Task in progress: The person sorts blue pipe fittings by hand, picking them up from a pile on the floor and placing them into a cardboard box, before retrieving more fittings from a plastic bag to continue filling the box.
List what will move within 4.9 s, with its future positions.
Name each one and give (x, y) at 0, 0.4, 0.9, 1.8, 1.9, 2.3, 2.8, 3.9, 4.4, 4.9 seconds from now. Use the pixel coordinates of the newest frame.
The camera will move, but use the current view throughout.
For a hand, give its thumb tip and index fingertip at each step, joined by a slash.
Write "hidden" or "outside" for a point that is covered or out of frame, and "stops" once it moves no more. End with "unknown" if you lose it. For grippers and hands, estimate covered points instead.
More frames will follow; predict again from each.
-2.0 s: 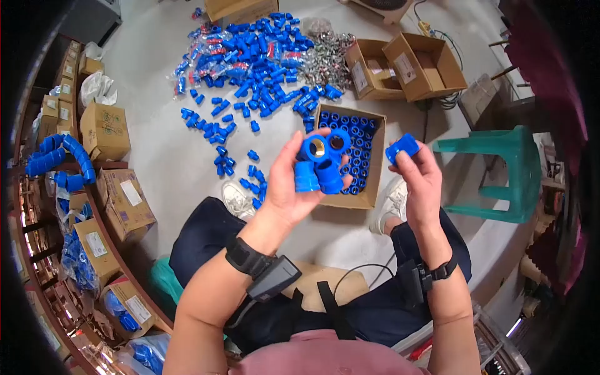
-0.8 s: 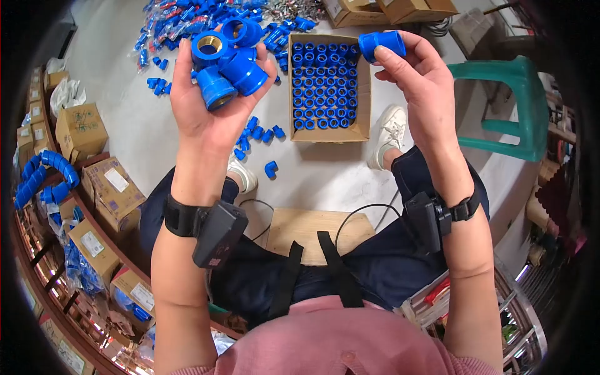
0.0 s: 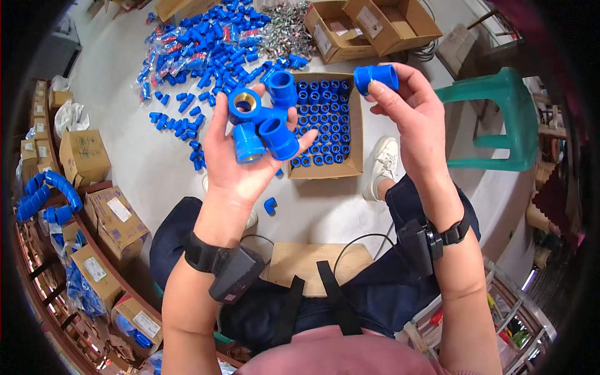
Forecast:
blue pipe fitting: (376, 78) (356, 77) (348, 94) (343, 98) (341, 99) (368, 84) (359, 98) (415, 69) (396, 71) (369, 79)
blue pipe fitting: (282, 88) (312, 99) (328, 110) (316, 111) (316, 113) (325, 113) (329, 112) (215, 75) (202, 77) (232, 78)
blue pipe fitting: (245, 105) (277, 113) (302, 121) (294, 116) (295, 117) (301, 119) (306, 118) (186, 85) (173, 87) (189, 93)
blue pipe fitting: (278, 138) (298, 146) (317, 154) (315, 151) (316, 152) (320, 158) (325, 155) (215, 109) (203, 106) (223, 108)
light blue brass-threaded fitting: (247, 142) (271, 150) (290, 155) (288, 155) (289, 154) (291, 158) (296, 156) (193, 131) (182, 129) (200, 128)
left hand: (221, 96)/(261, 85) (249, 97)/(292, 97) (275, 100)/(315, 107) (275, 105)/(306, 108) (277, 104)/(306, 107) (285, 107)/(312, 110) (287, 107)/(317, 110) (167, 89)/(192, 84) (158, 95)/(193, 78) (178, 94)/(206, 77)
right hand: (374, 85)/(379, 70) (359, 82)/(358, 69) (348, 105)/(352, 84) (346, 110)/(351, 85) (345, 112)/(348, 84) (372, 91)/(372, 71) (362, 110)/(365, 83) (424, 79)/(425, 56) (403, 79)/(409, 57) (374, 83)/(379, 59)

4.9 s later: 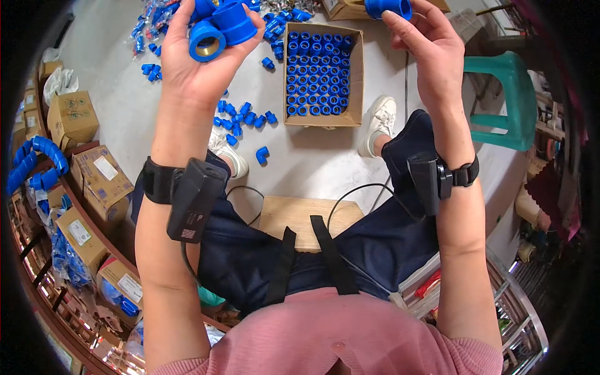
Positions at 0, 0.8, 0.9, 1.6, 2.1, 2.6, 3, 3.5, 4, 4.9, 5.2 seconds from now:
blue pipe fitting: (388, 7) (387, 13) (387, 18) (378, 17) (346, 57) (341, 49) stops
blue pipe fitting: outside (304, 5) (307, 5) outside (329, 74) (329, 73) (322, 71) (322, 69) (339, 59) (347, 47) (347, 48)
blue pipe fitting: (202, 6) hidden hidden hidden (316, 75) (314, 74) (307, 73) (306, 70) (312, 67) stops
blue pipe fitting: (234, 22) (305, 34) (309, 34) (308, 19) (329, 94) (328, 94) stops
light blue brass-threaded fitting: (206, 41) (278, 39) (285, 39) (285, 24) (317, 97) (316, 97) stops
left hand: (191, 3)/outside outside outside/(289, 0) outside (311, 74)/(320, 72) stops
right hand: (393, 11)/outside (389, 23)/(395, 10) (388, 26)/(395, 14) (377, 22)/(384, 16) (344, 61)/(351, 56) (339, 54)/(346, 47) (338, 53)/(345, 46) (340, 53)/(348, 50) (337, 59)/(345, 59) (348, 52)/(350, 45) (350, 53)/(352, 50)

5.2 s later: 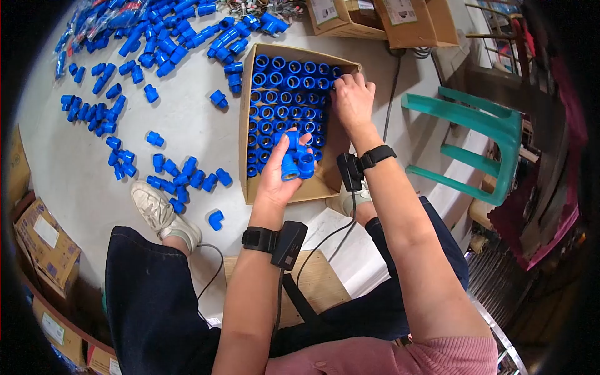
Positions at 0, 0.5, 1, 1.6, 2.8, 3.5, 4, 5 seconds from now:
blue pipe fitting: (292, 140) (295, 140) (303, 141) (273, 96) (258, 94) stops
blue pipe fitting: (306, 165) (308, 166) (310, 173) (296, 170) (285, 161) (290, 152) (284, 104) (277, 96)
blue pipe fitting: hidden hidden hidden (285, 157) (272, 148) (276, 141) (269, 146) (268, 140)
light blue brass-threaded fitting: (290, 167) (293, 168) (296, 172) (279, 172) (269, 169) (275, 163) (271, 162) (272, 155)
left hand: (283, 137)/(295, 130) (289, 136)/(298, 134) (291, 137)/(303, 138) (275, 148)/(285, 140) (259, 146)/(269, 136) (263, 135)/(271, 129) (255, 138)/(265, 135) (254, 136)/(267, 129)
right hand: (337, 93)/(341, 89) (328, 101)/(331, 93) (307, 151)/(307, 134) (270, 110)/(278, 92) (264, 103)/(267, 87) (292, 164)/(294, 142) (282, 114)/(291, 98) (276, 107)/(284, 90)

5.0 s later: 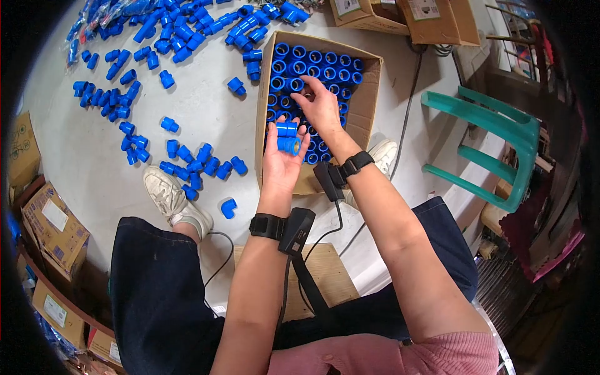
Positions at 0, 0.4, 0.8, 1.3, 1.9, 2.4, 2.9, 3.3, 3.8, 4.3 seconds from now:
blue pipe fitting: (286, 129) (291, 127) (312, 128) (321, 97) (312, 88) (312, 88) (312, 88) (312, 88) (312, 88) hidden
light blue brass-threaded fitting: (289, 145) (292, 143) (308, 149) (306, 142) (304, 140) (302, 134) (332, 93) (329, 90) (328, 90) hidden
left hand: (271, 125)/(285, 119) (273, 124)/(289, 116) (303, 128)/(309, 118) (298, 130)/(305, 123) (292, 128)/(300, 125) (286, 125)/(303, 122) (283, 121)/(303, 117) (283, 123)/(303, 119) (283, 125)/(303, 122) (283, 130)/(298, 140)
right hand: (295, 96)/(304, 80) (301, 125)/(305, 109) (315, 135)/(316, 122) (318, 108)/(324, 95) (310, 97)/(320, 83) (305, 139)/(309, 121) (327, 102)/(337, 88) (322, 97)/(333, 84) (324, 100)/(335, 86) (278, 201)/(283, 203)

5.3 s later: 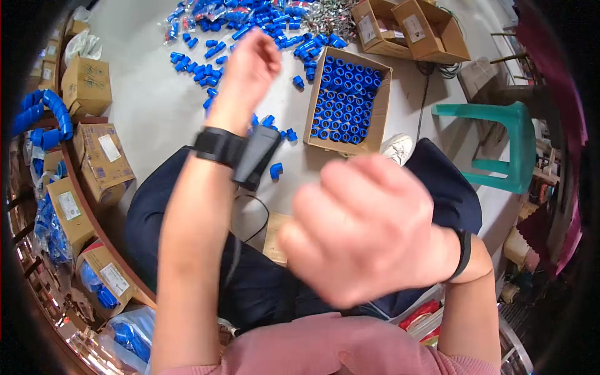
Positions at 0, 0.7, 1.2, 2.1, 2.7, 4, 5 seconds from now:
blue valve in clear plastic bag: hidden hidden (296, 7) (296, 7) (296, 7) (296, 7) (234, 17)
left hand: (261, 28)/(267, 40) (195, 13)/(211, 11) (205, 20)/(219, 21) (162, 10)/(179, 5) (214, 52)/(221, 53) (229, 61)/(235, 61) (224, 77)/(218, 65)
right hand: (336, 257)/(333, 237) (389, 94)/(381, 95) (363, 71)/(357, 75) (304, 101)/(303, 101) (298, 49)/(298, 39) (261, 57)/(264, 36) (233, 11)/(238, 4)

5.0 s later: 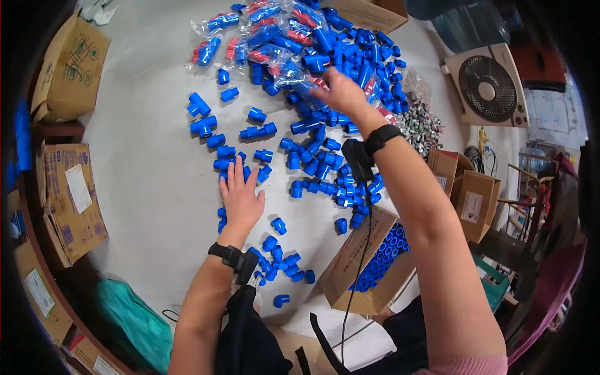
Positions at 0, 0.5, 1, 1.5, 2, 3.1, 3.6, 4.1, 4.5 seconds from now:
blue valve in clear plastic bag: (307, 89) (311, 79) (359, 40) (359, 68) (364, 73) (364, 73) (364, 73) (364, 73) hidden
left hand: (262, 193)/(259, 169) (258, 198)/(256, 178) (238, 182)/(227, 161) (260, 192)/(259, 177) (260, 192)/(259, 180) (261, 194)/(261, 181) (266, 196)/(265, 180) (261, 209)/(258, 193) (232, 218)/(232, 214)
right hand: (316, 88)/(325, 77) (328, 77)/(329, 65) (379, 41)/(377, 42) (344, 88)/(338, 77) (312, 129)/(298, 111) (313, 144)/(324, 121) (301, 174)/(305, 149) (329, 170)/(337, 150) (283, 294)/(280, 290)

